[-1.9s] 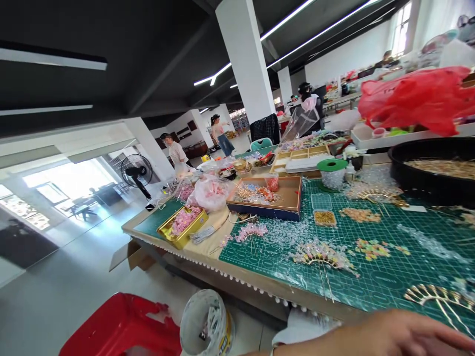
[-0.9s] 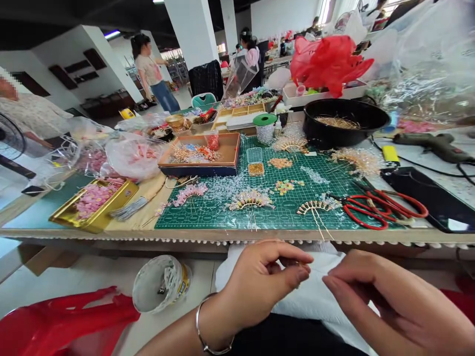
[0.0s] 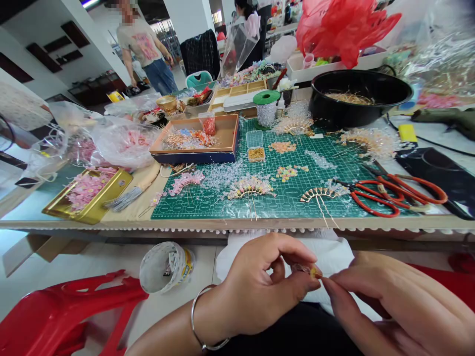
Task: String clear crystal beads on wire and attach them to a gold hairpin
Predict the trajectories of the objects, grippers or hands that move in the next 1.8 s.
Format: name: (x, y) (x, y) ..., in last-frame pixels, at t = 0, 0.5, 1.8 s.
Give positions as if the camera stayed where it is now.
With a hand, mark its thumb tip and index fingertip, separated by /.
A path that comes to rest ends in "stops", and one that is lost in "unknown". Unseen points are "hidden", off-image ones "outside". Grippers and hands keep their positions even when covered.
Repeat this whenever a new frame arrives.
left hand: (327, 286)/(316, 267) (320, 288)/(325, 277) (345, 313)/(316, 249)
right hand: (332, 281)/(325, 287) (340, 286)/(339, 299) (344, 283)/(327, 282)

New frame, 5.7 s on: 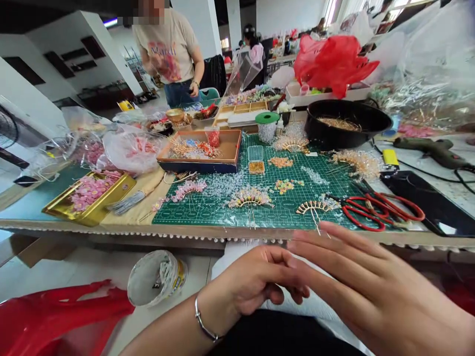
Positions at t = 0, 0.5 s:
left hand: (305, 283)/(302, 281) (315, 293)/(306, 291)

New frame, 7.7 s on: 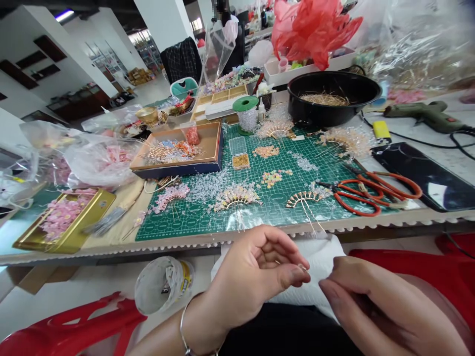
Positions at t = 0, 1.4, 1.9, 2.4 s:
left hand: (316, 273)/(297, 257) (276, 160)/(276, 169) (283, 166)/(281, 173) (306, 174)/(305, 183)

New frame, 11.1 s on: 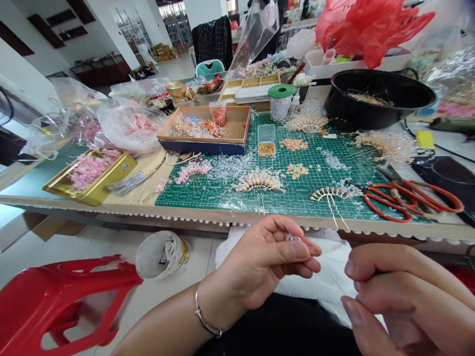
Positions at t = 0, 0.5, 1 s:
thin wire strung with crystal beads: (293, 240) (291, 241) (304, 247)
left hand: (315, 249)/(299, 236) (317, 251)/(296, 239) (338, 268)/(310, 242)

